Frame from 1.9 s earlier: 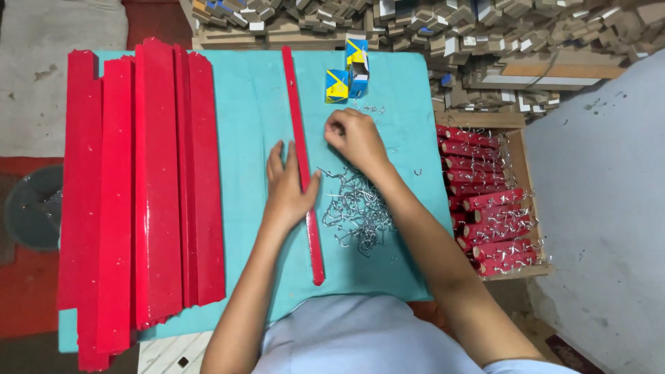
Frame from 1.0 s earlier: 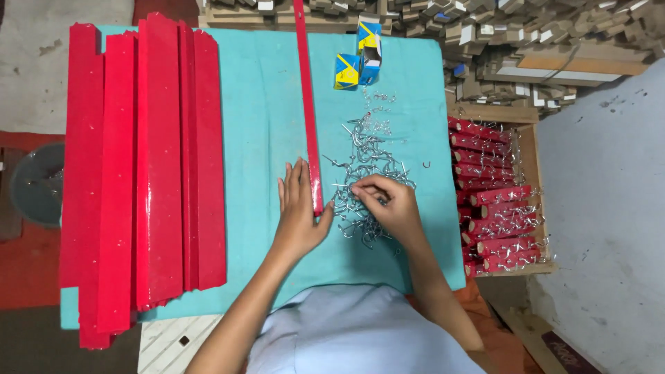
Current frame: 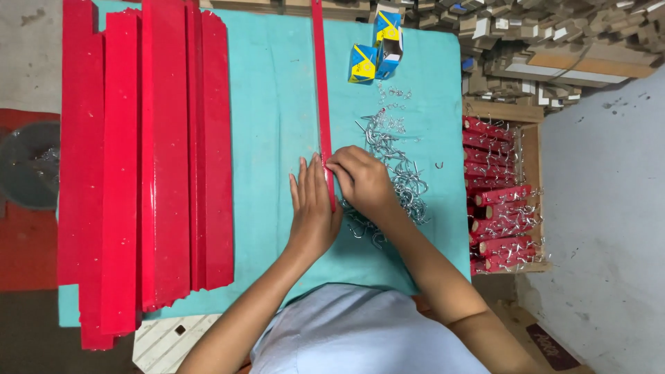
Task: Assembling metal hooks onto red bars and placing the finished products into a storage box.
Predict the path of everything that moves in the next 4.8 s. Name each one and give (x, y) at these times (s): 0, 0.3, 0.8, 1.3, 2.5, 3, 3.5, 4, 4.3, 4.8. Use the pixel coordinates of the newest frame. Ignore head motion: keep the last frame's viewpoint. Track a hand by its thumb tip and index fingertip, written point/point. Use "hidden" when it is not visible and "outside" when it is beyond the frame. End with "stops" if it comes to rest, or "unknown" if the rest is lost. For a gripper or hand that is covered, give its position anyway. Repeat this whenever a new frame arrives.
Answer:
right hand: (328, 162)/(327, 164) (325, 163)/(328, 166) (330, 171)/(317, 159) (326, 168)/(324, 164) (325, 166)/(330, 167) (336, 164)/(330, 163) (339, 167)/(336, 172) (326, 168)/(329, 169) (330, 170)/(335, 165) (337, 167)/(346, 175)

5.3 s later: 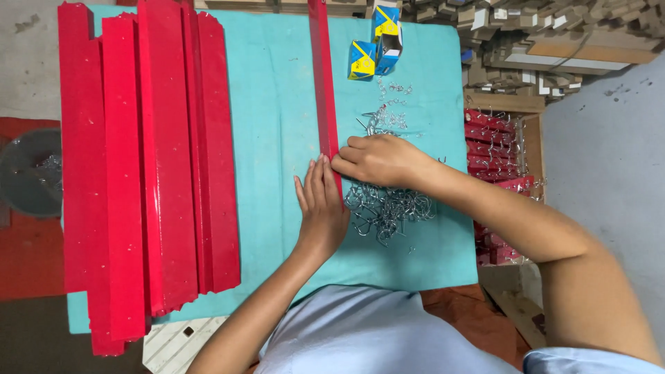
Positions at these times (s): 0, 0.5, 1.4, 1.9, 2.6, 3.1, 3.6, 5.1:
right hand: (341, 162)/(346, 161) (340, 166)/(349, 174) (342, 166)/(333, 165) (348, 171)/(349, 164) (342, 169)/(340, 170) (355, 166)/(352, 162) (345, 163)/(346, 180) (345, 167)/(344, 172)

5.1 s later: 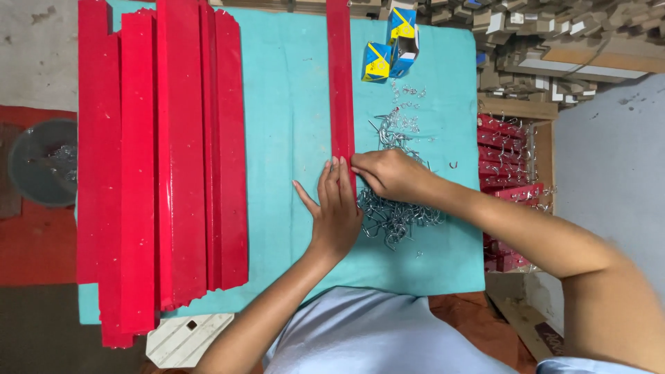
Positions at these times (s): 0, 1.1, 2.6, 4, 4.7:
right hand: (356, 169)/(354, 174) (355, 172)/(363, 176) (350, 171)/(349, 163) (347, 170)/(339, 168) (343, 164)/(352, 165)

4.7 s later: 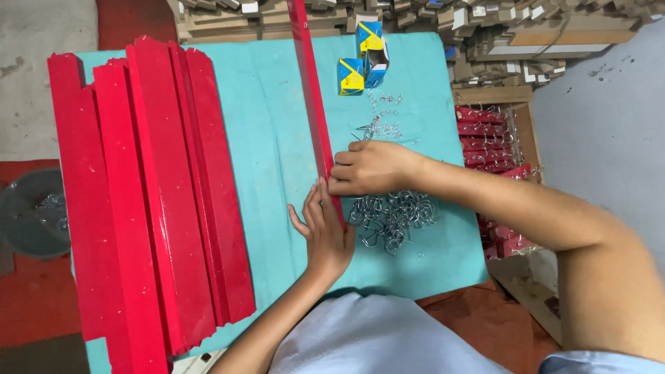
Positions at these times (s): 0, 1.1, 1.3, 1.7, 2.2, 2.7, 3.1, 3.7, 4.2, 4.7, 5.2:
red bar: (315, 105) (307, 122) (302, 127) (301, 127) (300, 129) (301, 128) (302, 129) stops
small metal eye screw: hidden (316, 188) (299, 195) (300, 198) (299, 200) (299, 199) (299, 198) (296, 198) stops
metal screw hook: hidden hidden hidden hidden hidden hidden hidden (340, 204) (336, 225) stops
left hand: (341, 228)/(323, 182) (331, 225)/(311, 190) (321, 235)/(303, 207) (321, 231)/(306, 216) (316, 229)/(305, 216) (316, 228)/(306, 216) (316, 229)/(305, 216) (307, 226)/(302, 214) stops
right hand: (332, 181)/(340, 180) (359, 156)/(364, 147) (368, 166)/(370, 163) (384, 175)/(394, 169) (398, 163)/(402, 164) (391, 171)/(397, 166) (382, 179)/(375, 167) (350, 224)/(351, 216) (357, 228)/(344, 232) stops

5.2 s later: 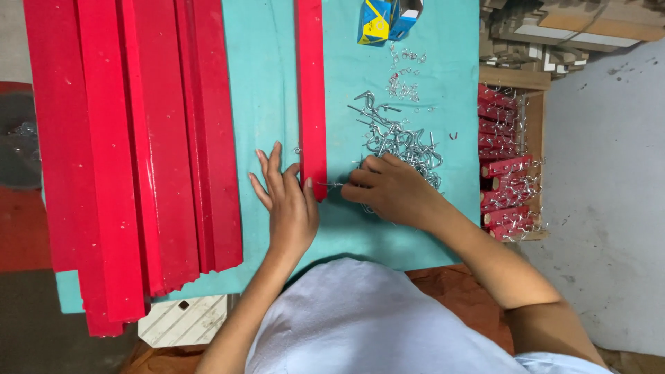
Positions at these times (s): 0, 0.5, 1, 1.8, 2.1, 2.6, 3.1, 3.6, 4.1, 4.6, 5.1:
metal screw hook: hidden hidden hidden hidden hidden hidden (405, 157) (351, 117) (330, 132) (329, 128) (325, 129)
right hand: (360, 189)/(345, 194) (361, 187)/(346, 193) (357, 188)/(349, 194) (330, 191)/(332, 194) (352, 159)/(350, 146) (368, 186)/(369, 181) (413, 151)/(403, 152) (358, 116)/(348, 114) (336, 134)/(333, 125) (333, 131)/(334, 129) (318, 130)/(324, 131)

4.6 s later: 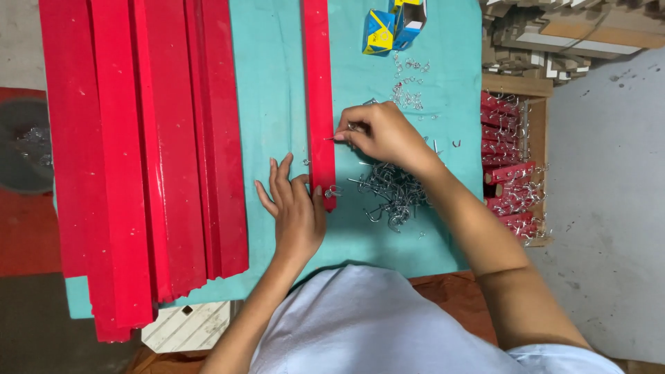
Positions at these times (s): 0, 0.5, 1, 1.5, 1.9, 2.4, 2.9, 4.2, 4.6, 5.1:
red bar: (319, 85) (319, 85) (318, 87) (321, 87) (320, 86) (320, 90) (320, 93) (324, 102) stops
small metal eye screw: (306, 162) (307, 163) (306, 164) (307, 163) (309, 164) (309, 167) (311, 170) (316, 186) stops
metal screw hook: (332, 192) (333, 193) (333, 192) (336, 192) (336, 193) (332, 195) (336, 199) (342, 214) stops
metal screw hook: (337, 136) (332, 136) (328, 137) (324, 137) (329, 134) (322, 135) (328, 142) (333, 156) stops
metal screw hook: hidden hidden hidden hidden hidden hidden hidden (399, 106) (414, 117) (401, 125)
left hand: (317, 189)/(311, 184) (318, 189)/(312, 185) (317, 189)/(312, 186) (322, 190)/(313, 186) (323, 190)/(313, 186) (322, 188)/(314, 192) (323, 188)/(316, 197) (327, 199)/(316, 212) stops
right hand: (340, 139)/(341, 136) (326, 137)/(331, 139) (327, 137)/(326, 146) (325, 140)/(326, 137) (332, 143)/(332, 132) (321, 136)/(338, 150) (325, 142)/(333, 164) (409, 120)/(404, 111) (417, 117)/(409, 119) (408, 120)/(409, 129)

